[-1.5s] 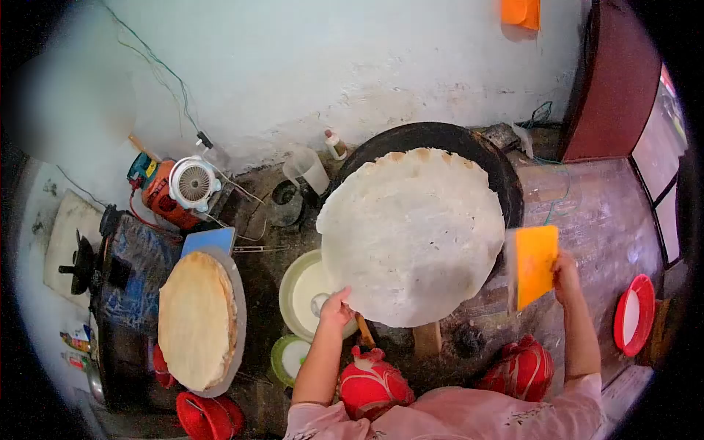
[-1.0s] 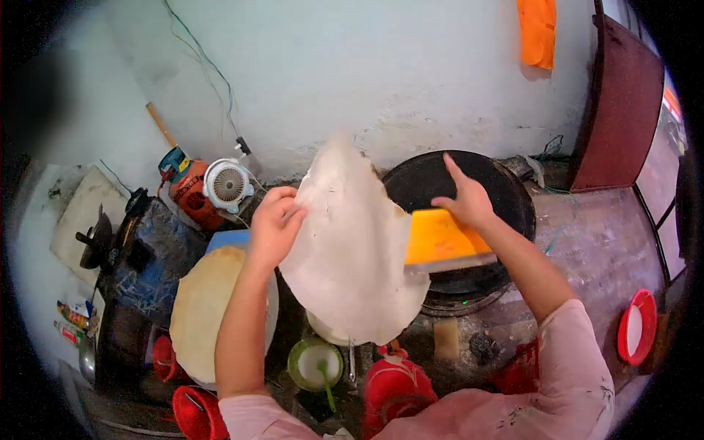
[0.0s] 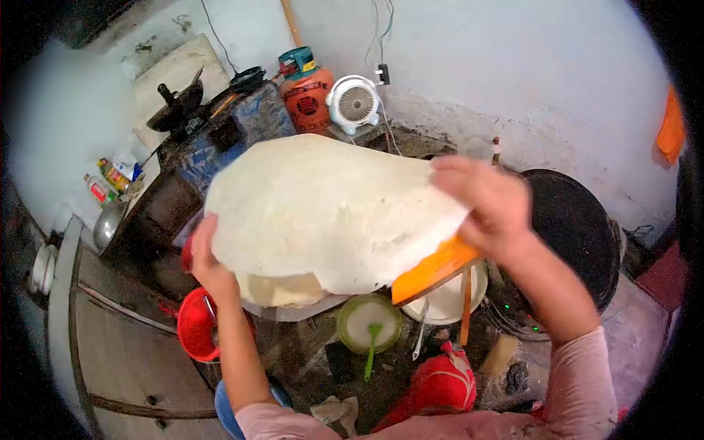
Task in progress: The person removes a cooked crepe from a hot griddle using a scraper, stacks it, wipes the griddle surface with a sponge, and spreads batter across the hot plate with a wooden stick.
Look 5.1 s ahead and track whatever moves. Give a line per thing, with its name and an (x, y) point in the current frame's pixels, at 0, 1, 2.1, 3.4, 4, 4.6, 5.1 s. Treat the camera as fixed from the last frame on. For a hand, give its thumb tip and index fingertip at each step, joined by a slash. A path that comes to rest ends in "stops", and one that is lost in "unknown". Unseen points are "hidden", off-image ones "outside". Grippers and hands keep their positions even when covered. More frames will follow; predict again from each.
large thin cooked crepe: (330, 214) (301, 232) stops
orange plastic scraper: (437, 271) (455, 261) (297, 267) stops
long wooden spreading stick: (466, 308) (466, 308) (492, 261) (435, 331) (401, 325) (401, 321) (399, 315)
green plastic brush: (372, 350) (372, 350) (372, 350) hidden (372, 342) (365, 343) (364, 335)
left hand: (227, 238)/(215, 218) (373, 330)/(364, 306) (347, 343)/(344, 337) (378, 363)/(365, 352) (371, 363)/(371, 365) (364, 359)/(363, 361) (357, 360)/(355, 366)
right hand: (462, 205)/(438, 179) (474, 266)/(460, 265) (512, 308)/(517, 297) (473, 344)/(470, 336) (432, 334)/(426, 325) (434, 327)/(428, 323) (437, 327)/(439, 329)

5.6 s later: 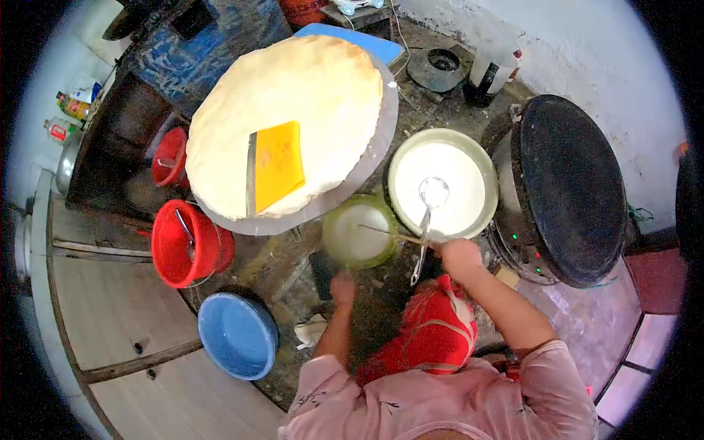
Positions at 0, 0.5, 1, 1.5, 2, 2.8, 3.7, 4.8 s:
long wooden spreading stick: (400, 236) (423, 238) (463, 203) stops
white cloth rag: (310, 331) (310, 331) (310, 331) (324, 328) (323, 325) outside outside outside
left hand: (348, 274)/(345, 276) (359, 269)/(353, 272) (372, 290)/(358, 277) (335, 328)/(310, 322) (335, 338)/(329, 337) outside unknown
right hand: (444, 253)/(442, 252) (466, 268)/(458, 253) (464, 257)/(473, 238) (479, 342)/(477, 333) (475, 352)/(475, 343) outside outside outside

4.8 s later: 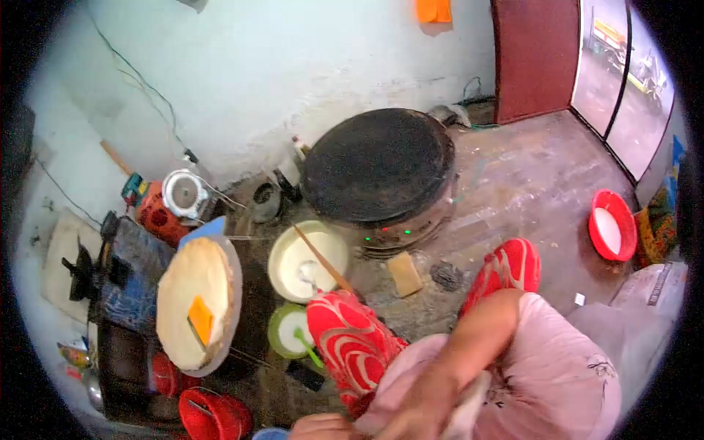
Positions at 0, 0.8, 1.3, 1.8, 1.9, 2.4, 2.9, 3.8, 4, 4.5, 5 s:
long wooden spreading stick: (324, 261) (324, 261) (324, 261) (324, 261) (324, 261) (324, 261) (318, 255) (294, 305) (296, 310) (312, 266) (339, 217)
green plastic brush: (308, 346) (308, 346) (308, 346) (308, 346) (308, 346) (308, 346) (308, 346) (301, 341) (317, 343) (295, 331) (295, 331)
white cloth rag: (471, 405) (341, 341) hidden hidden hidden (331, 382) (339, 393) stops
metal ladle: (311, 279) (311, 279) (311, 279) (311, 279) (311, 279) (311, 279) (311, 279) (311, 279) (311, 279) (311, 279) (297, 282)
left hand: outside/(365, 390) (344, 342)/(357, 323) (381, 325)/(386, 314) (357, 345)/(360, 335) (342, 359)/(343, 350) (339, 371)/(336, 369) (337, 373)/(337, 371) (309, 350)/(314, 355) (328, 352)/(323, 355) (307, 305)/(317, 308) (302, 291)/(307, 292)
right hand: (383, 410)/(340, 383) (381, 386)/(378, 367) (387, 356)/(384, 349) (390, 351)/(385, 344) (390, 338)/(384, 332) (365, 291)/(374, 287) (338, 287)/(347, 281) (315, 290)/(317, 290) (316, 296)/(315, 294) (357, 260)/(359, 252) (397, 238)/(399, 237)

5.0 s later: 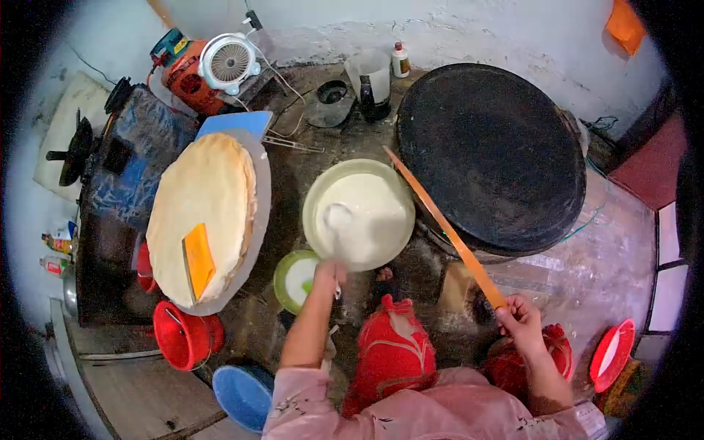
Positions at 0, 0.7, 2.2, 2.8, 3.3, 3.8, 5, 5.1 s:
long wooden spreading stick: (449, 231) (465, 206) (458, 227) (450, 236) (448, 234) (452, 231) (454, 219) (458, 208)
metal ladle: (336, 240) (354, 243) (356, 239) (367, 244) (358, 228) (370, 248) (369, 240) (359, 240)
left hand: (338, 257)/(343, 260) (340, 264)/(341, 265) (342, 263)/(340, 260) (354, 273)/(351, 276) (351, 252)/(349, 254) (360, 267)/(368, 270) (358, 265)/(368, 268) (343, 267)/(357, 269)
right hand: (500, 310)/(502, 307) (515, 300)/(518, 292) (505, 309)/(508, 302) (500, 316)/(503, 308) (496, 313)/(500, 307) (500, 311)/(504, 303) (503, 307)/(506, 301) (510, 301)/(511, 297)

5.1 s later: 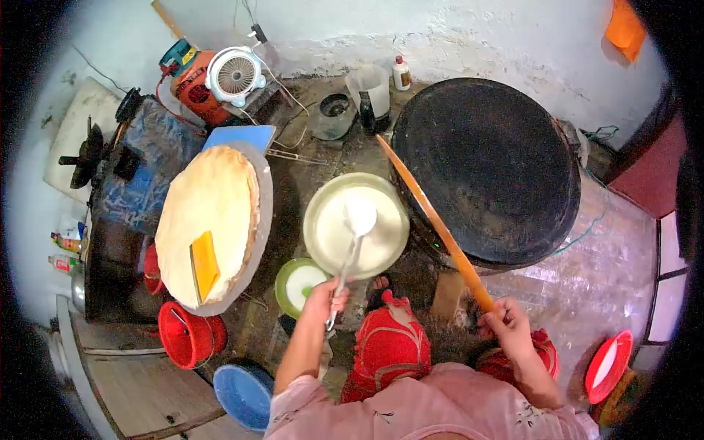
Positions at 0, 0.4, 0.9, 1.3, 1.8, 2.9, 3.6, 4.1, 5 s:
long wooden spreading stick: (439, 225) (458, 219) (472, 243) (472, 238) (494, 212) (484, 176) (446, 157) (458, 136) (474, 126)
metal ladle: (352, 251) (310, 231) (349, 269) (309, 237) (374, 133) (414, 141) (387, 138) (351, 239) (351, 242)
left hand: (337, 275)/(350, 278) (296, 279)/(312, 276) (341, 288)/(346, 288) (297, 277)/(310, 271) (363, 162)/(377, 165) (414, 157)/(419, 154) (378, 183)/(395, 161) (346, 270)/(359, 255) (346, 272)/(357, 259)
right hand: (490, 313)/(492, 309) (514, 315)/(520, 302) (517, 318)/(517, 314) (523, 305)/(524, 291) (533, 276)/(536, 256) (528, 231)/(523, 212) (482, 208)/(480, 190) (500, 188)/(493, 168) (504, 175)/(499, 156)

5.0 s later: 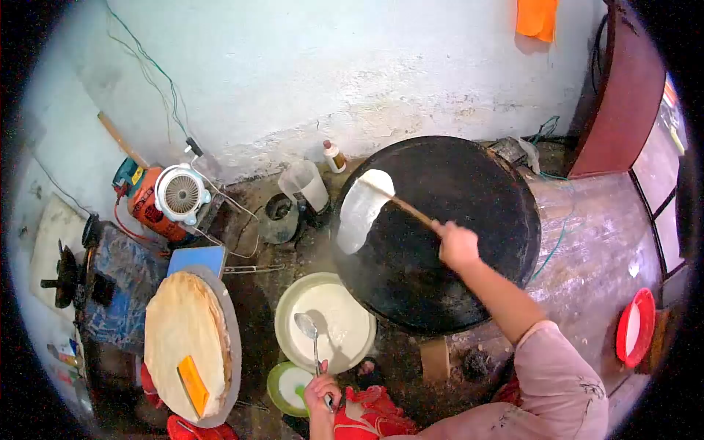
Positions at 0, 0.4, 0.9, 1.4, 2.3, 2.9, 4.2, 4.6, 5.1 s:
long wooden spreading stick: (401, 203) (415, 186) (406, 201) (448, 178) (441, 186) (510, 177) (469, 201) (483, 212) (451, 241)
metal ladle: (315, 349) (317, 348) (316, 347) (314, 350) (312, 350) (290, 351) (307, 346) (306, 353) (305, 372)
left hand: (318, 375)/(325, 362) (317, 376)/(323, 363) (320, 373)/(325, 362) (314, 374)/(320, 365) (316, 376)/(315, 381) (296, 385)/(293, 393) (315, 387)/(326, 377) (311, 392)/(321, 384) (308, 398)/(321, 388)
right hand: (446, 240)/(436, 223) (445, 225)/(441, 207) (436, 243)/(431, 222) (471, 229)/(469, 206) (457, 237)/(459, 213) (526, 205)/(523, 192) (490, 225)/(486, 219) (501, 246)/(498, 239) (480, 262)/(475, 254)

